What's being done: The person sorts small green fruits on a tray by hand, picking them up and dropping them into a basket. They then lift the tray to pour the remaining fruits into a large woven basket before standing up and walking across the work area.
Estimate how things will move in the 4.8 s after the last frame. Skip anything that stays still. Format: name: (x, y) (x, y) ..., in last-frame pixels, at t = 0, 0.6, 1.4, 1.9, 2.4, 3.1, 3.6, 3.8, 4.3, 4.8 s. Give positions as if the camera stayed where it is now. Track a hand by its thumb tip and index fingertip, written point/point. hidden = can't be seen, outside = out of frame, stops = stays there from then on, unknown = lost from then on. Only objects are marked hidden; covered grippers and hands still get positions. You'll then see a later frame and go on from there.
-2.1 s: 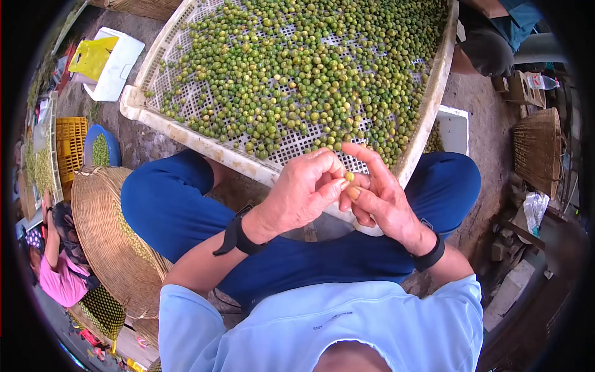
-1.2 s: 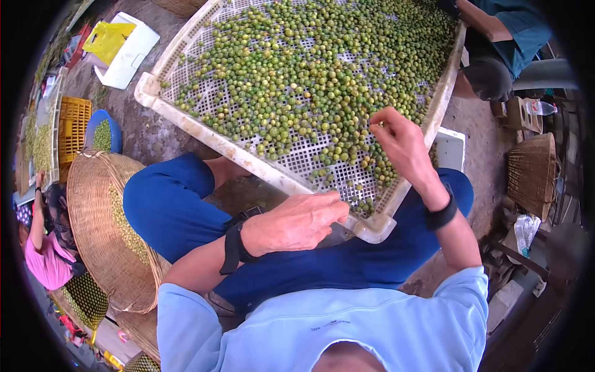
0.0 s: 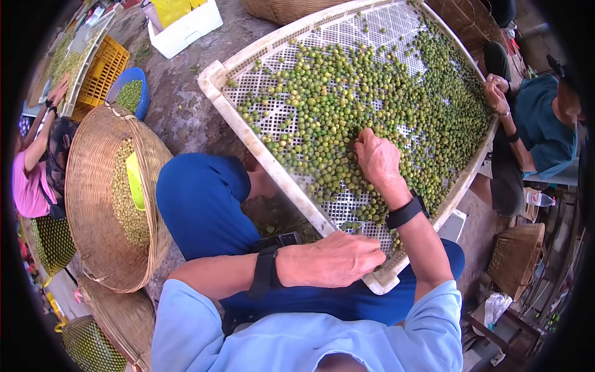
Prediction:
handful of small yellow-green fruits: (404, 177) (379, 174) hidden hidden hidden hidden hidden hidden hidden hidden
left hand: (368, 267)/(369, 260) (373, 270)/(371, 264) (375, 252)/(375, 250) (372, 251)/(372, 247) (370, 240)/(369, 233) (371, 243)/(370, 236) (367, 243)/(368, 238) (365, 245)/(367, 238) (377, 229)/(378, 216) (369, 200)/(378, 194)
right hand: (358, 145)/(364, 140) (407, 153)/(371, 144) (477, 250)/(471, 248) (486, 217)/(490, 200) (343, 107)/(346, 97) (367, 97)/(363, 93) (336, 93)/(333, 83) (371, 80)/(367, 77) (263, 105)/(264, 103) (334, 83)/(326, 95)

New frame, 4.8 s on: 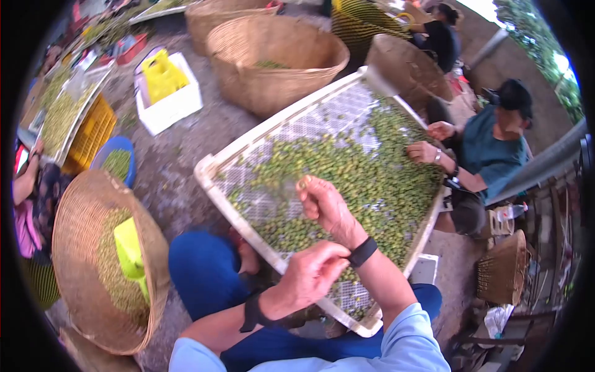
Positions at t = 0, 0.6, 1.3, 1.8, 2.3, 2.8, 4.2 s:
left hand: (341, 259)/(346, 254) (340, 253)/(343, 252) (338, 253)/(347, 251) (336, 257)/(343, 255) (338, 259)/(341, 259) (343, 266)/(344, 265) (340, 274)/(339, 269)
right hand: (306, 178)/(301, 188) (351, 227)/(344, 224) (362, 246)/(357, 238) (456, 270)/(450, 271) (457, 292)/(456, 290) (455, 283)/(453, 280) (367, 212)/(368, 209)

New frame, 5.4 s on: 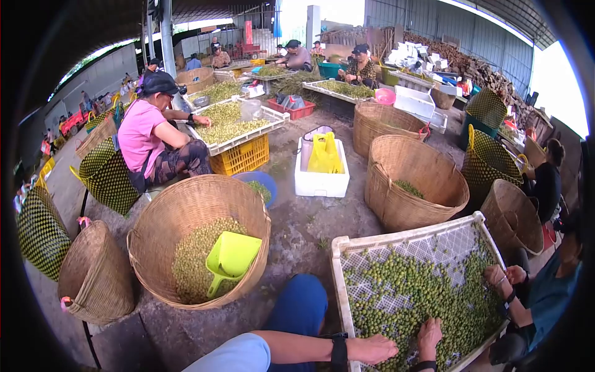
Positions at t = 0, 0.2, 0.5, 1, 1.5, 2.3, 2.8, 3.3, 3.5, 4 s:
left hand: (387, 357)/(386, 353) (393, 347)/(394, 342) (405, 351)/(406, 343) (407, 348)/(406, 344) (407, 349)/(407, 346) (401, 346)/(401, 343) (395, 342)/(401, 335) (394, 342)/(400, 338) (392, 344)/(398, 340) (388, 344)/(395, 340)
right hand: (423, 326)/(428, 324) (426, 326)/(427, 326) (412, 345)/(410, 344) (409, 351)/(407, 348) (407, 351)/(405, 341) (395, 365)/(400, 354) (422, 357)/(434, 340) (449, 322)/(457, 311) (425, 328)/(428, 313) (449, 305)/(451, 302)

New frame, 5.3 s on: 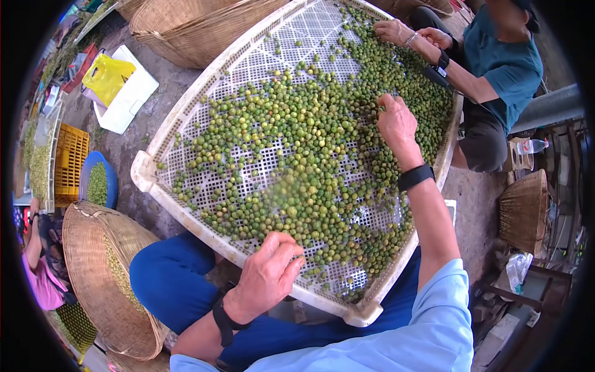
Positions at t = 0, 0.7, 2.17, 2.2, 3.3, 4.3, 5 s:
left hand: (297, 262)/(300, 254) (302, 266)/(304, 256) (309, 254)/(305, 251) (310, 255)/(305, 253) (306, 251)/(305, 249) (340, 264)/(338, 252) (321, 275)/(319, 265)
right hand: (383, 112)/(382, 105) (359, 100)/(364, 95) (312, 242)/(319, 247) (312, 241)/(318, 246) (391, 190)/(389, 180) (352, 261)/(352, 264) (326, 339)/(322, 332)

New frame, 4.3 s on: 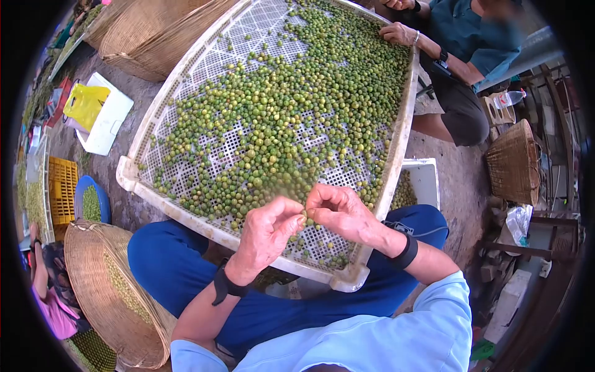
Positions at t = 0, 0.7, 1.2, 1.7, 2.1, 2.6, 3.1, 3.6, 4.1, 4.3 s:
left hand: (302, 219)/(300, 208) (288, 234)/(284, 223) (266, 213)/(262, 206) (261, 220)/(261, 214) (266, 214)/(263, 209) (271, 218)/(270, 215) (266, 224)/(265, 221) (260, 204)/(252, 192) (246, 199)/(247, 203) (241, 198)/(246, 206)
right hand: (312, 213)/(313, 216) (314, 307)/(308, 300) (324, 96)/(322, 95) (319, 87)/(321, 84) (308, 111)/(316, 111) (320, 69)/(316, 66) (313, 69)/(313, 68) (269, 146)/(273, 153) (250, 199)/(253, 197) (252, 200)/(254, 198)

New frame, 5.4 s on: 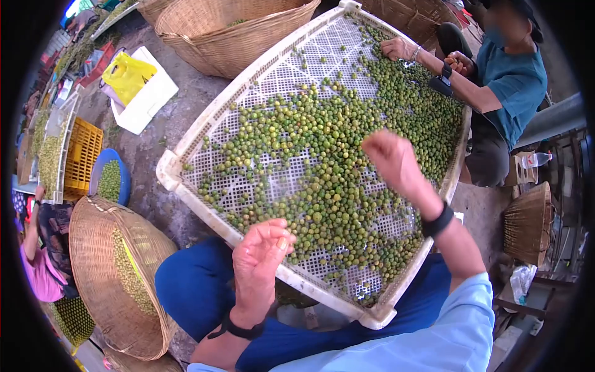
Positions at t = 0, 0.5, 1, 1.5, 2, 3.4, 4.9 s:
left hand: (285, 242)/(285, 235) (295, 260)/(298, 254) (305, 256)/(309, 252) (318, 234)/(315, 232) (322, 238)/(322, 233) unknown
right hand: (371, 149)/(367, 146) (364, 119)/(363, 117) (375, 121)/(373, 122) (330, 243)/(329, 238) (328, 311)/(325, 305) (390, 121)/(393, 121) (330, 247)/(335, 246)

